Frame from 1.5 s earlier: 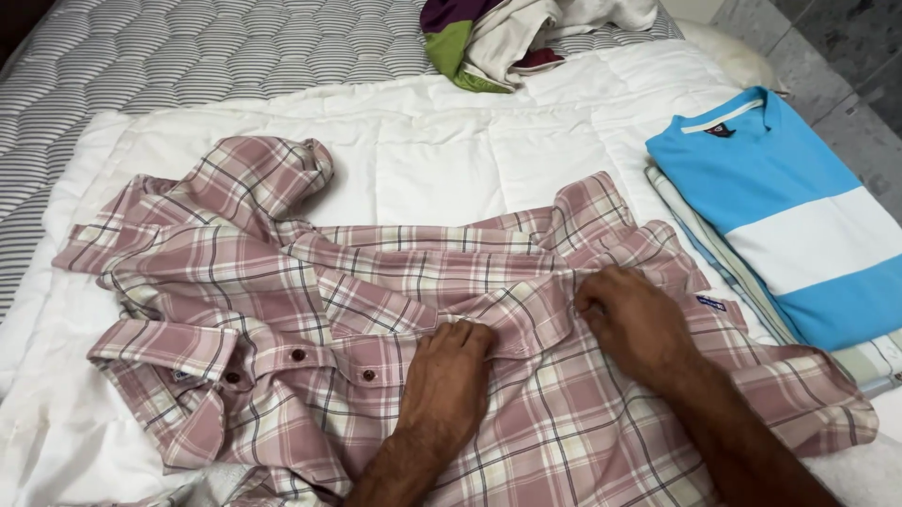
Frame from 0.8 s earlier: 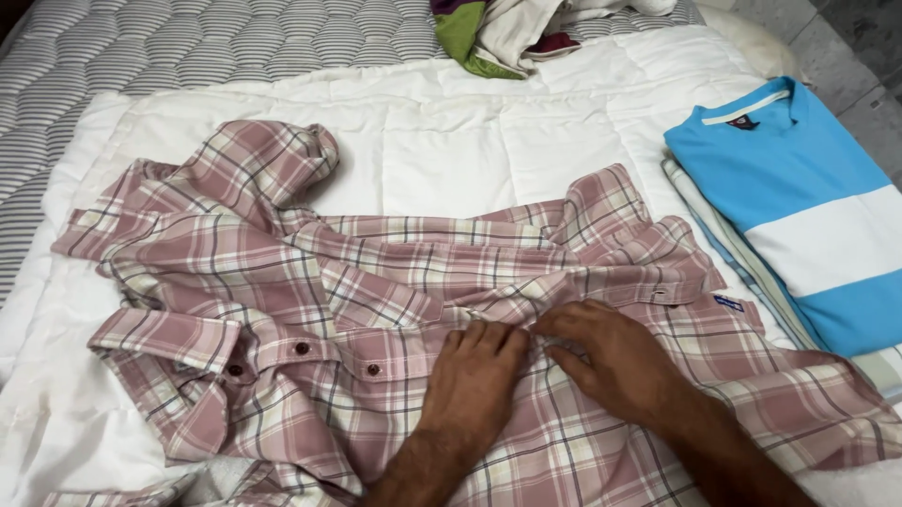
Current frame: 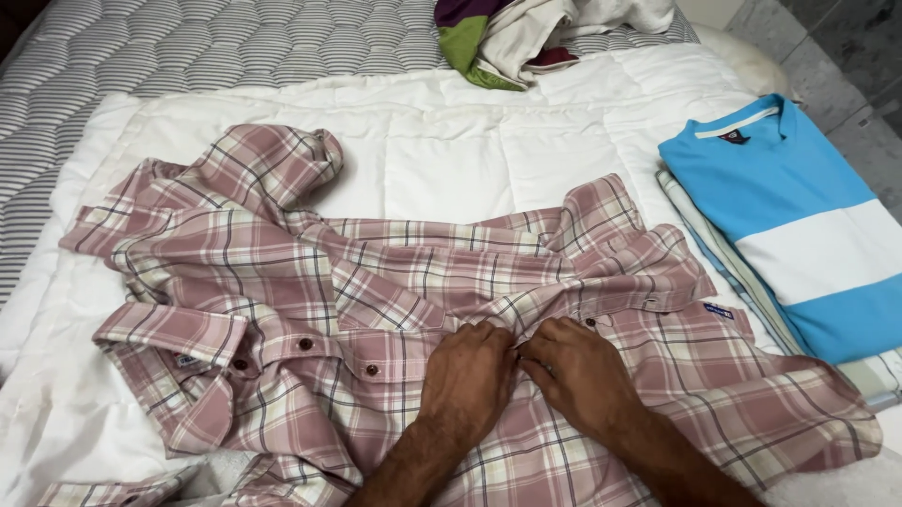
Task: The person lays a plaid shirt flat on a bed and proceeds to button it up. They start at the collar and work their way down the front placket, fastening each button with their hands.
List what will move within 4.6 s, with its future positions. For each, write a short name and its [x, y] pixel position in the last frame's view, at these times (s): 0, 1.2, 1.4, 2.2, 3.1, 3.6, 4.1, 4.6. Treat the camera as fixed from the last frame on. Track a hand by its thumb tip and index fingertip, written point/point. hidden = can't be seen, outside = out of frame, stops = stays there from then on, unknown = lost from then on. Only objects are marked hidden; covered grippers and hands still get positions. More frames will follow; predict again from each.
pink plaid shirt: [420, 323] [405, 338] stops
left hand: [512, 356]/[506, 346] [496, 365]/[499, 373] [495, 365]/[497, 372] [505, 376]/[504, 364] [503, 360]/[501, 347] [499, 358]/[493, 361] [497, 369]/[492, 370] [499, 371]/[494, 371]
right hand: [525, 369]/[528, 355] [519, 380]/[526, 373] [521, 381]/[526, 374] [516, 375]/[527, 363] [517, 366]/[520, 356] [514, 367]/[517, 365] stops

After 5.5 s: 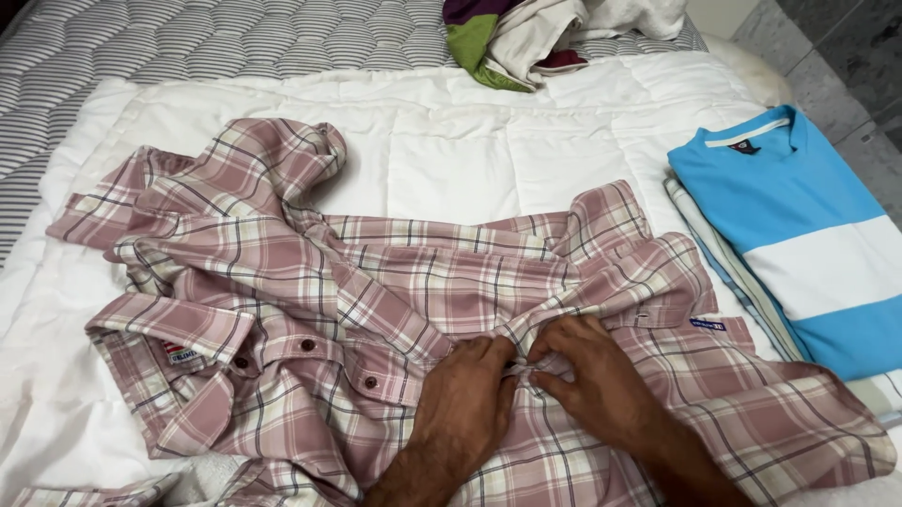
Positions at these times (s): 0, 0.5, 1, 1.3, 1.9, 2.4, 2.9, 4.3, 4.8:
left hand: [512, 379]/[508, 361] [510, 375]/[505, 369] [512, 379]/[508, 362] [518, 393]/[512, 362] [508, 380]/[511, 370] [510, 381]/[509, 374] [509, 376]/[512, 369] [509, 374]/[502, 374] [506, 381]/[502, 379]

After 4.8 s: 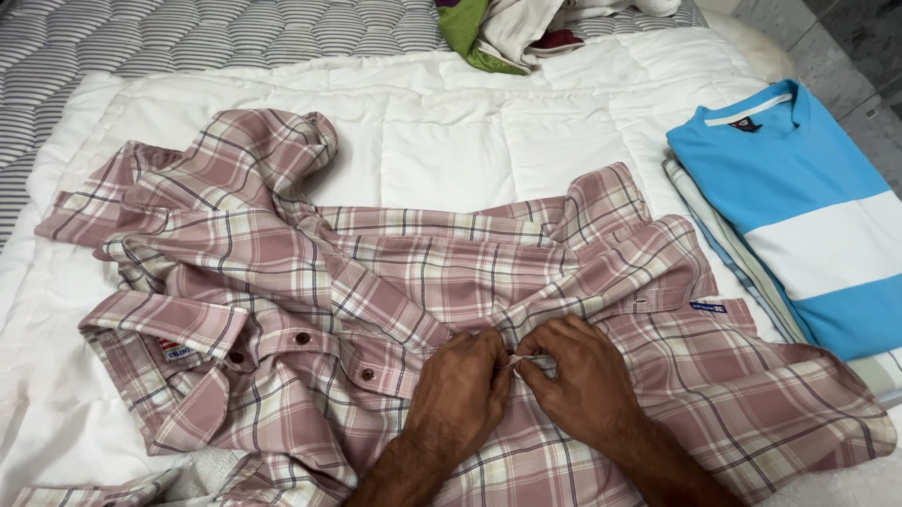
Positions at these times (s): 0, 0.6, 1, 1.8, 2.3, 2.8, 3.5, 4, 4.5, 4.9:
pink plaid shirt: [410, 330] [409, 331] [409, 329] [417, 320] [408, 313] [394, 323] [386, 336] [415, 337] [411, 342] [402, 344]
left hand: [500, 368]/[496, 367] [499, 367]/[498, 348] [504, 365]/[497, 368] [431, 313]/[419, 276] [279, 260]/[260, 256] [348, 300]/[342, 251] unknown
right hand: [519, 365]/[528, 357] [519, 364]/[522, 354] [519, 361]/[527, 356] [586, 320]/[582, 291] [583, 328]/[619, 243] [597, 311]/[604, 262] [608, 279]/[622, 271] [691, 283]/[703, 279] [574, 355]/[565, 342] [565, 381]/[561, 346]

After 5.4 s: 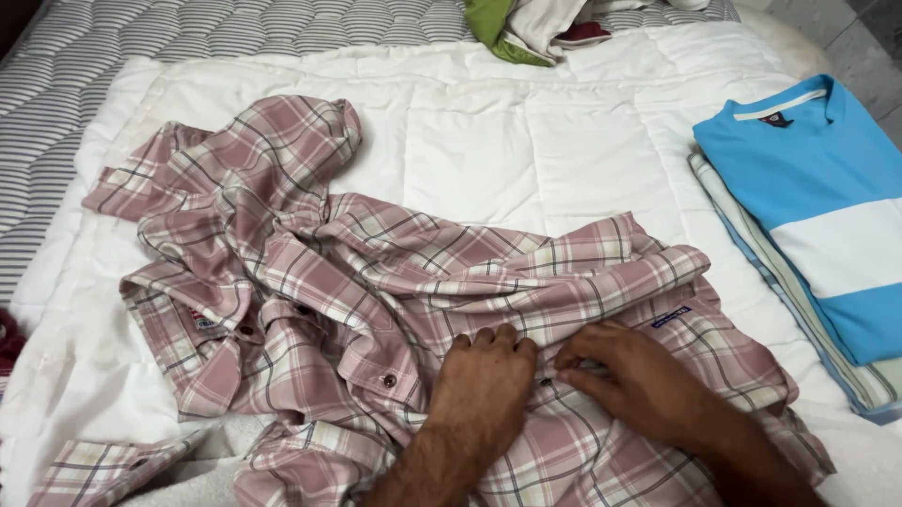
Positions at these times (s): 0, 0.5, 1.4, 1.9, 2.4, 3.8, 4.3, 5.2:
left hand: [514, 389]/[519, 350] [538, 355]/[540, 342] [530, 341]/[528, 356] [528, 327]/[527, 348] [537, 343]/[532, 357] [548, 374]/[545, 360] [545, 374]/[543, 370] [542, 388]/[535, 360]
right hand: [564, 380]/[561, 364] [566, 394]/[562, 370] [564, 382]/[552, 353] [565, 394]/[550, 367] [562, 381]/[552, 359] [563, 371]/[565, 368] [560, 371]/[553, 332] [556, 369]/[557, 355]

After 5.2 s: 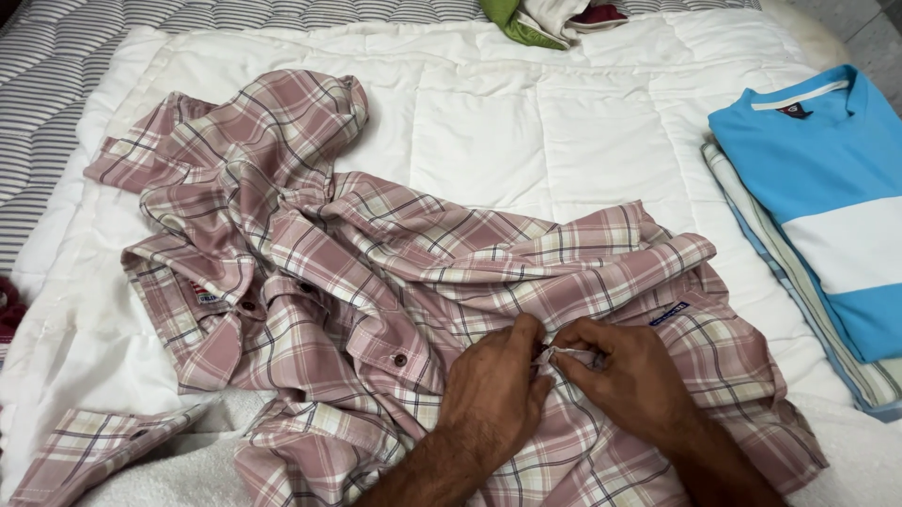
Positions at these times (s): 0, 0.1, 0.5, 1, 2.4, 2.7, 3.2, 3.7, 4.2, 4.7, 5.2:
pink plaid shirt: [423, 320] [420, 320] [422, 323] [420, 322] [443, 316] [438, 283] [416, 277] [414, 282] [401, 311] stops
left hand: [540, 378]/[534, 349] [541, 380]/[534, 349] [538, 371]/[536, 358] [533, 363]/[532, 362] [351, 270]/[301, 211] [242, 201]/[213, 199] [543, 354]/[528, 307] [533, 417]/[555, 384] [554, 422]/[549, 423] [545, 357]/[546, 334] [542, 332]/[545, 327]
right hand: [554, 358]/[556, 345] [551, 361]/[556, 347] [554, 364]/[563, 350] [552, 362]/[558, 342] [665, 271]/[710, 256] [669, 219]/[671, 204] [605, 273]/[601, 252] [579, 281]/[580, 243] [597, 329]/[590, 325] [569, 369]/[566, 348] [578, 382]/[568, 355]

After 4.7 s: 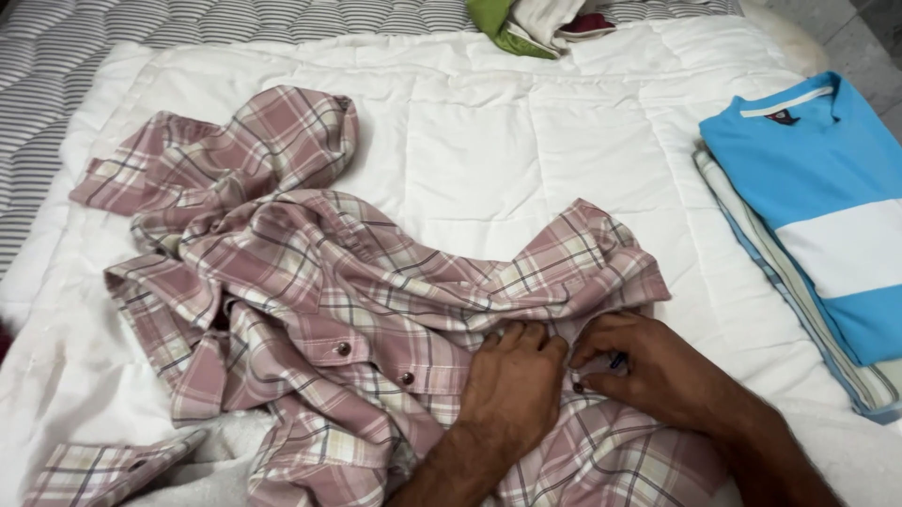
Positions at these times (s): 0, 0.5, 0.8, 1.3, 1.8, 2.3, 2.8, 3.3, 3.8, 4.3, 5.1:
left hand: [555, 376]/[555, 353] [553, 352]/[555, 346] [565, 358]/[560, 339] [558, 349]/[556, 352] [552, 347]/[554, 354] [555, 358]/[553, 356] [567, 369]/[548, 359] [555, 367]/[552, 362] [550, 364]/[548, 362] [551, 364]/[548, 361] [558, 370]/[553, 357]
right hand: [580, 389]/[576, 367] [589, 402]/[578, 374] [590, 367]/[592, 359] [587, 367]/[582, 354] [573, 364]/[580, 356] [571, 368]/[581, 362] [566, 370]/[573, 351] [570, 368]/[578, 359] [572, 363]/[583, 359] [572, 361]/[581, 356] [575, 369]/[581, 358]

